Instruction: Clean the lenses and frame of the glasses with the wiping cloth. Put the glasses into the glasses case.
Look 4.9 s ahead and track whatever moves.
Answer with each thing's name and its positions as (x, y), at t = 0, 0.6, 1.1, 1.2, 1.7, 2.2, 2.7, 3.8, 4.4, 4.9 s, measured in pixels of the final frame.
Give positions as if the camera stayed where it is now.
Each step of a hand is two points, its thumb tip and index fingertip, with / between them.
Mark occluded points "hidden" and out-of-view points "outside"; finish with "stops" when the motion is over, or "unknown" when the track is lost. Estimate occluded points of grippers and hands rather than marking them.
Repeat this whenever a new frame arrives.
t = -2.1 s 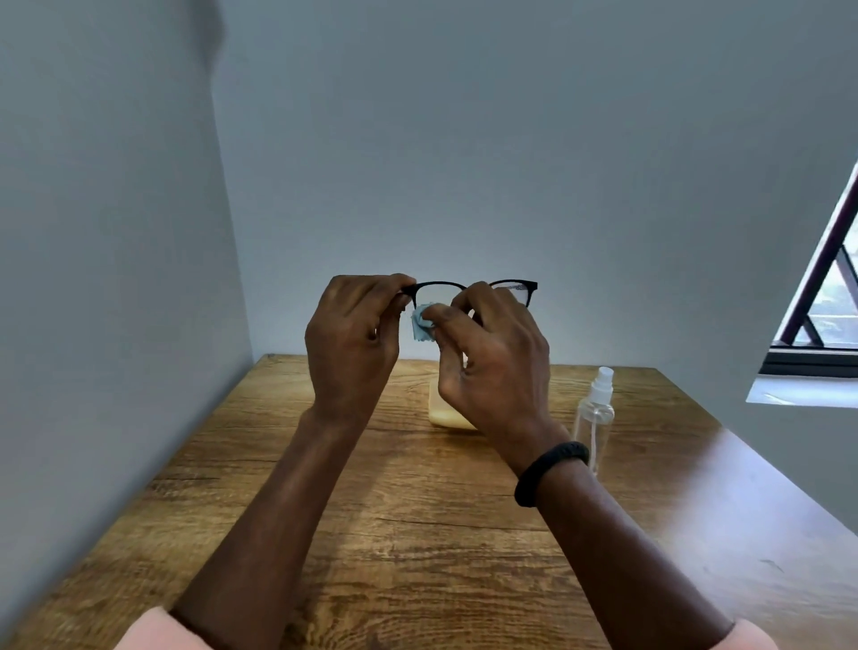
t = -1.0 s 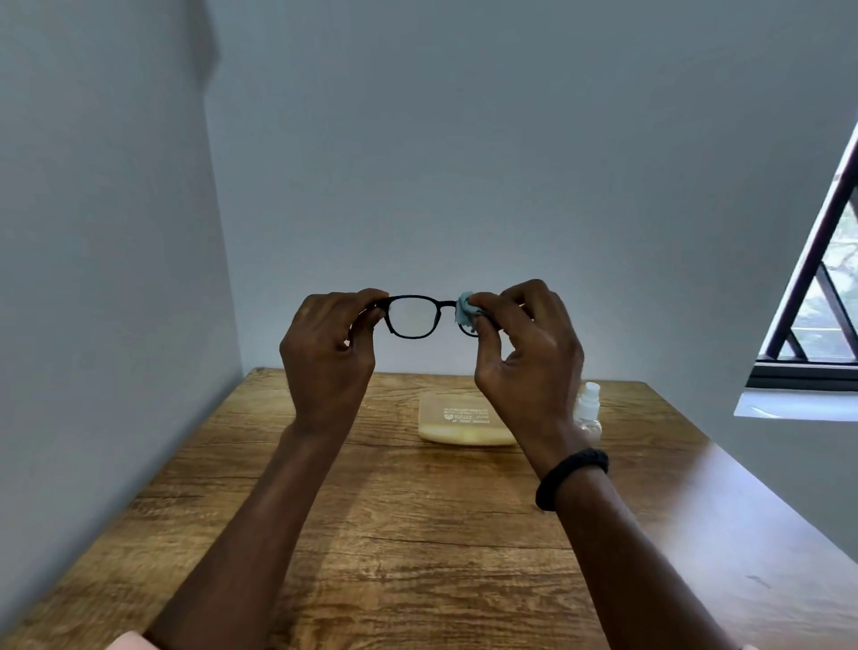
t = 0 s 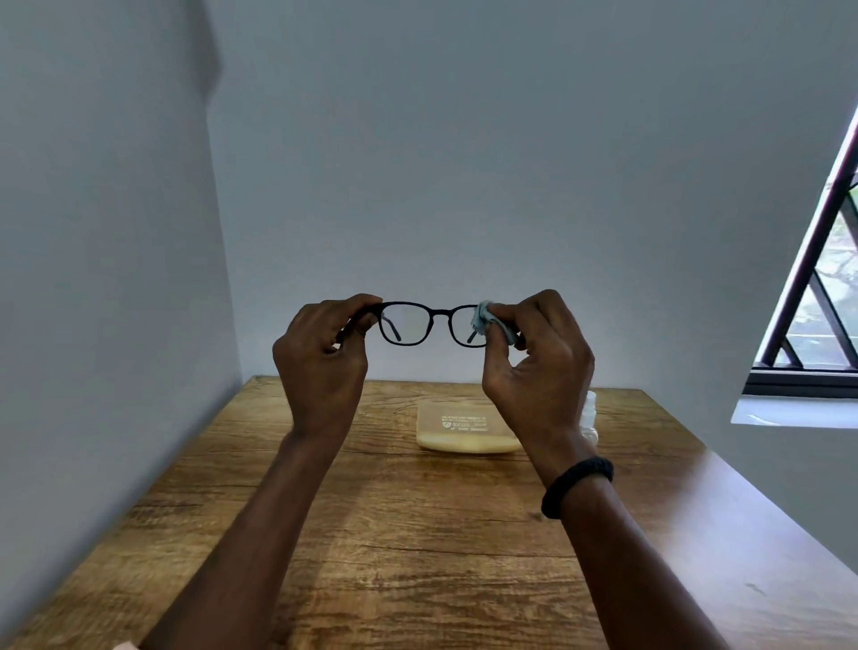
black-framed glasses: (441, 320) (441, 324) (451, 322) (451, 323) (444, 326) (456, 329) (476, 334) (451, 321) stops
light blue wiping cloth: (488, 319) (452, 322) (467, 322) (465, 323) (454, 329) (476, 339) (534, 504) (558, 533) stops
left hand: (368, 314)/(372, 296) (382, 318)/(385, 301) (379, 316)/(382, 301) (380, 317)/(383, 302) (382, 319)/(385, 301) (383, 323)/(387, 306) (402, 319)/(403, 306) (376, 310)/(378, 295) (368, 313)/(374, 294) (376, 310)/(377, 290)
right hand: (498, 321)/(494, 312) (462, 329)/(460, 314) (481, 324)/(478, 310) (476, 325)/(473, 309) (468, 333)/(464, 318) (485, 336)/(485, 325) (535, 485)/(543, 497) (506, 334)/(508, 296) (514, 321)/(504, 304) (516, 325)/(505, 313)

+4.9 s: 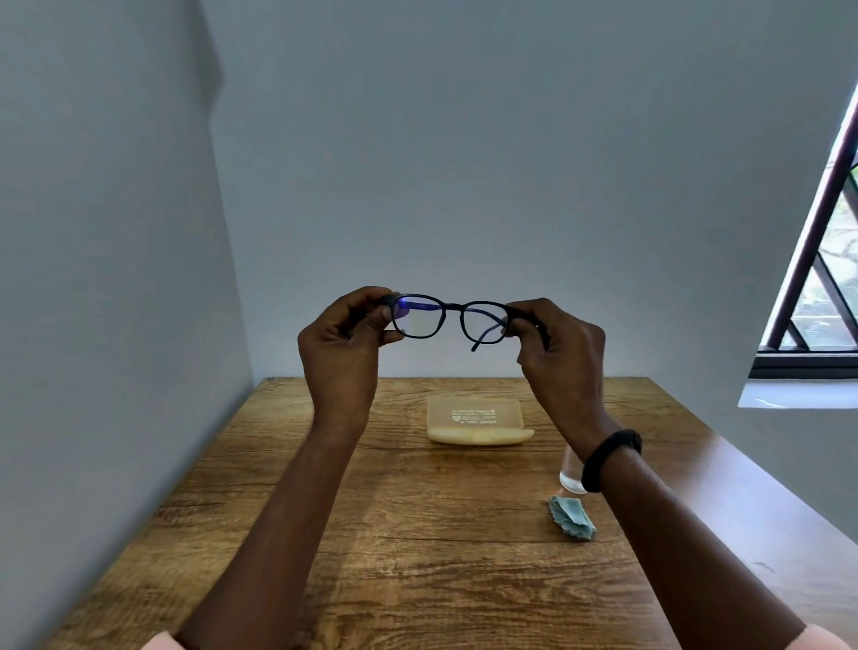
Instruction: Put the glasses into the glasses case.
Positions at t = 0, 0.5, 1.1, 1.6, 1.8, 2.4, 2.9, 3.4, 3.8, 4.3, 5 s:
black-framed glasses: (453, 316) (443, 310) (460, 309) (470, 309) (473, 307) (487, 315) (480, 326) (439, 380) (436, 415) (434, 431) (436, 438)
translucent yellow glasses case: (477, 421) (477, 421) (477, 421) (477, 421) (477, 421) (480, 424) (473, 424) (436, 437) (436, 442) (435, 437) (435, 433)
left hand: (384, 309)/(385, 291) (371, 311)/(374, 293) (389, 310)/(391, 293) (395, 312)/(399, 295) (397, 307)/(401, 291) (445, 427)/(436, 416) (438, 445)/(431, 442) (397, 473)/(391, 462) (397, 473)/(377, 420) (399, 474)/(383, 418) (402, 468)/(382, 408)
right hand: (521, 319)/(510, 308) (518, 300)/(505, 294) (533, 302)/(516, 289) (527, 301)/(525, 287) (532, 301)/(529, 287) (543, 313)/(541, 298) (536, 326)/(534, 309) (489, 372)/(486, 364) (482, 406)/(482, 399) (486, 425)/(481, 419) (493, 444)/(489, 443)

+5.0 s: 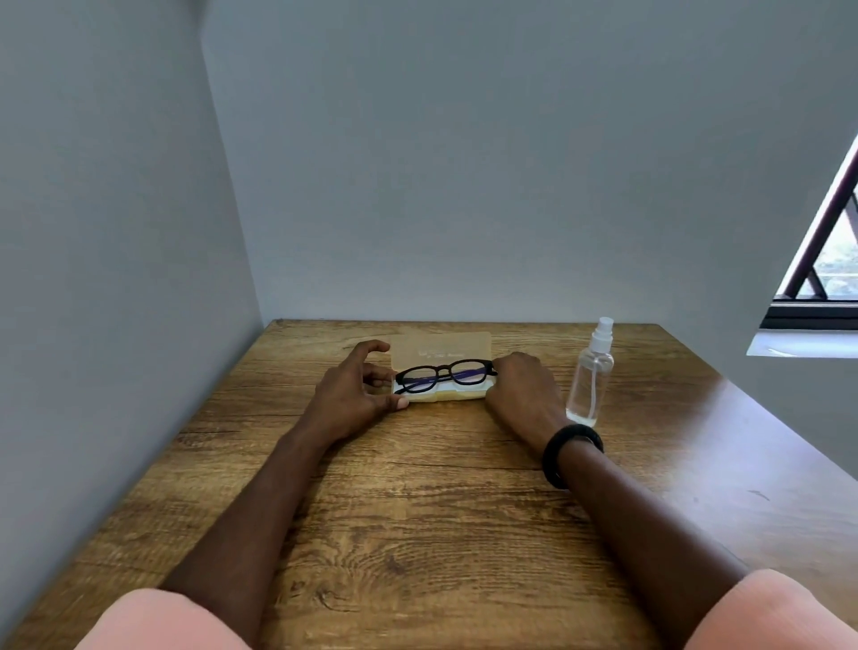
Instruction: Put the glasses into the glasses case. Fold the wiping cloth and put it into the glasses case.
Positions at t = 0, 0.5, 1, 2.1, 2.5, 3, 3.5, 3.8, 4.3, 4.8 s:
light blue wiping cloth: (573, 446) (573, 446) (573, 446) (573, 446) (564, 443) (478, 360) (461, 370) (462, 368) (464, 376) (464, 383)
left hand: (410, 403)/(390, 347) (411, 402)/(389, 350) (409, 392)/(398, 368) (411, 365)/(399, 344) (448, 361)/(445, 349) (475, 355)/(472, 342) (442, 341)/(453, 345) (442, 348)/(453, 338) (440, 350)/(458, 336) (462, 358)/(456, 355)
right hand: (500, 383)/(495, 382) (490, 392)/(489, 377) (495, 390)/(490, 362) (596, 411)/(595, 424) (566, 434)/(578, 443) (473, 335)/(477, 345) (478, 329)/(476, 344) (482, 338)/(475, 344) (498, 335)/(494, 338) (482, 343)/(477, 345)

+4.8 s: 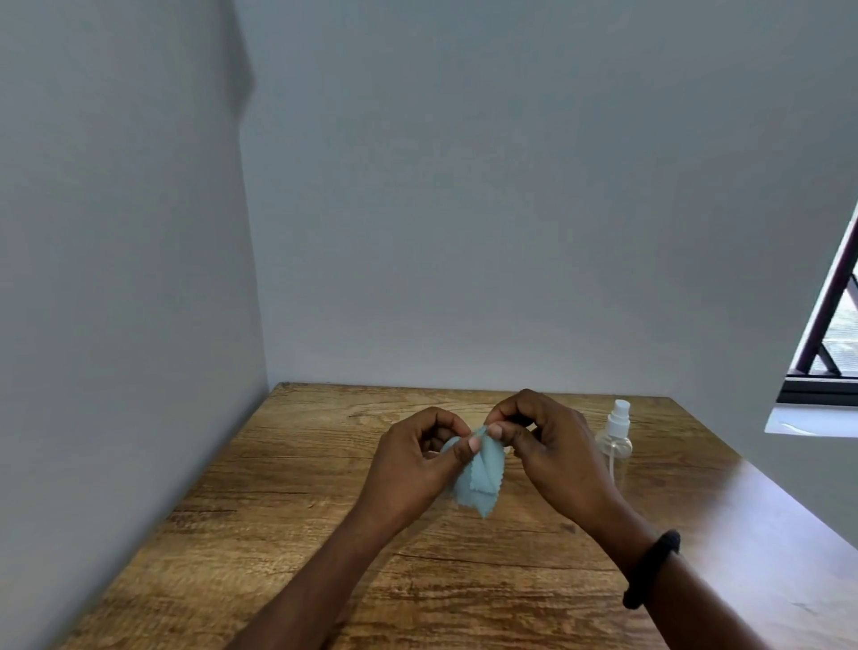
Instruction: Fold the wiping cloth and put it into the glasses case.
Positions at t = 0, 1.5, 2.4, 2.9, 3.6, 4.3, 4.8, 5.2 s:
light blue wiping cloth: (479, 470) (492, 463) (479, 455) (475, 460) (465, 465) (482, 628) (468, 588) (471, 582)
left hand: (475, 438)/(469, 435) (481, 443)/(472, 422) (435, 404)/(450, 412) (436, 415)/(449, 414) (420, 422)/(424, 422) outside (423, 533)/(406, 553) (422, 532)/(405, 545)
right hand: (496, 424)/(491, 427) (537, 389)/(531, 386) (540, 391)/(532, 392) (541, 392)/(533, 394) (531, 418)/(524, 422) (556, 642)/outside (506, 538)/(503, 541) (513, 535)/(515, 541)

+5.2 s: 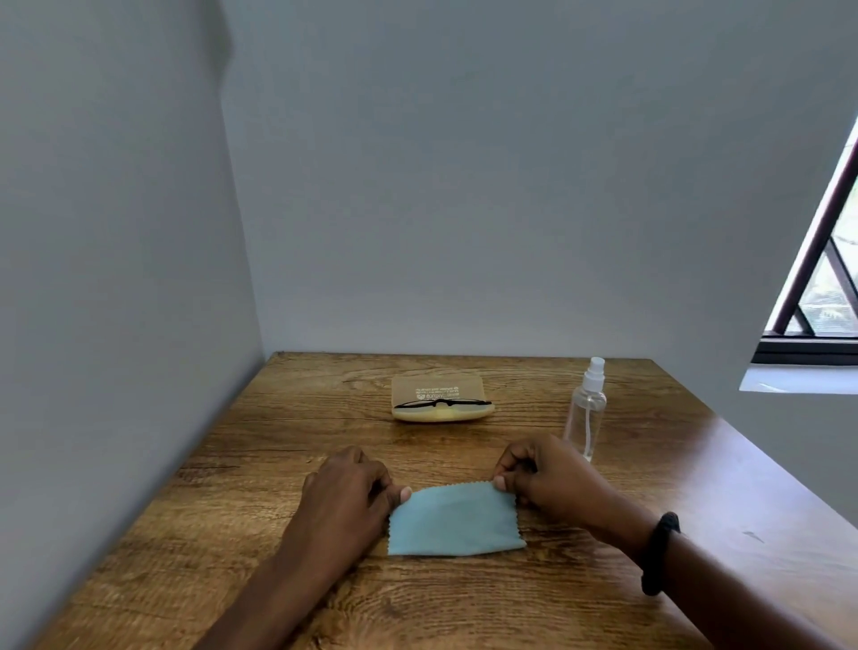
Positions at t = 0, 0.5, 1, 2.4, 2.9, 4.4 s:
light blue wiping cloth: (456, 521) (435, 528) (487, 512) (469, 519) (472, 523) (475, 525)
left hand: (411, 480)/(396, 492) (410, 489)/(411, 476) (395, 489)/(397, 493) (450, 473)/(440, 470) (450, 494)/(446, 490) (459, 486)/(453, 475)
right hand: (496, 481)/(496, 486) (423, 518)/(421, 496) (401, 547)/(396, 523) (466, 535)/(464, 513) (481, 494)/(474, 484) (484, 495)/(482, 486)

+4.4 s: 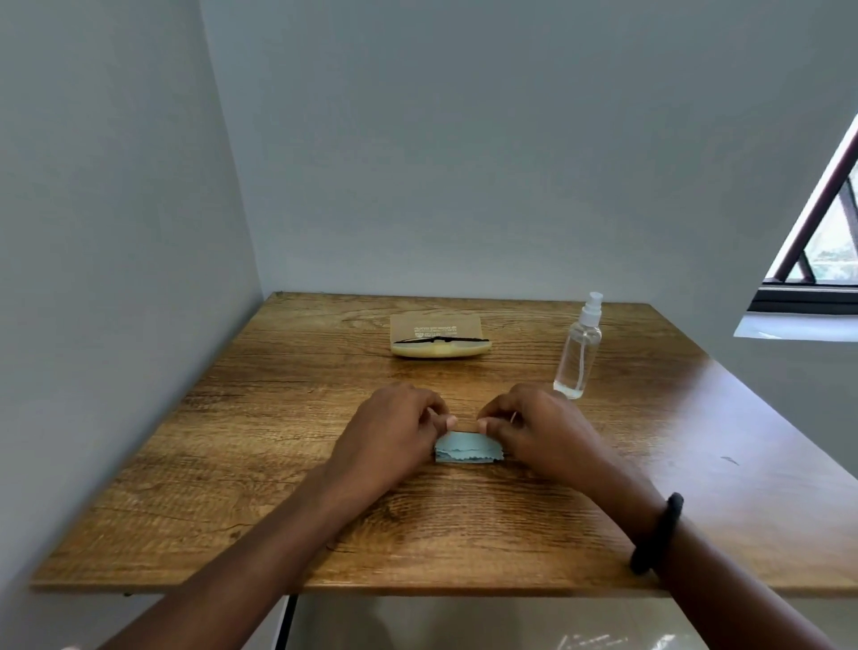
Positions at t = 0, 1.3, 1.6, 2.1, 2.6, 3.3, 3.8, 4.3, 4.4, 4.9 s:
light blue wiping cloth: (468, 448) (436, 280) (439, 315) (436, 339) (437, 341) (440, 349) (440, 349) (440, 349) (440, 349) hidden
left hand: (454, 413)/(449, 404) (417, 280)/(406, 274) (425, 315)/(413, 315) (423, 341)/(410, 337) (422, 333)/(391, 306) (421, 370)/(398, 299) (416, 376)/(396, 305) (417, 375)/(400, 321) (415, 375)/(409, 335) (415, 370)/(409, 333)
right hand: (477, 421)/(476, 415) (454, 277)/(458, 274) (451, 311)/(457, 312) (457, 335)/(457, 339) (455, 338)/(459, 337) (467, 315)/(478, 316) (451, 393)/(491, 300) (459, 378)/(475, 322) (461, 373)/(465, 335) (464, 369)/(463, 328)

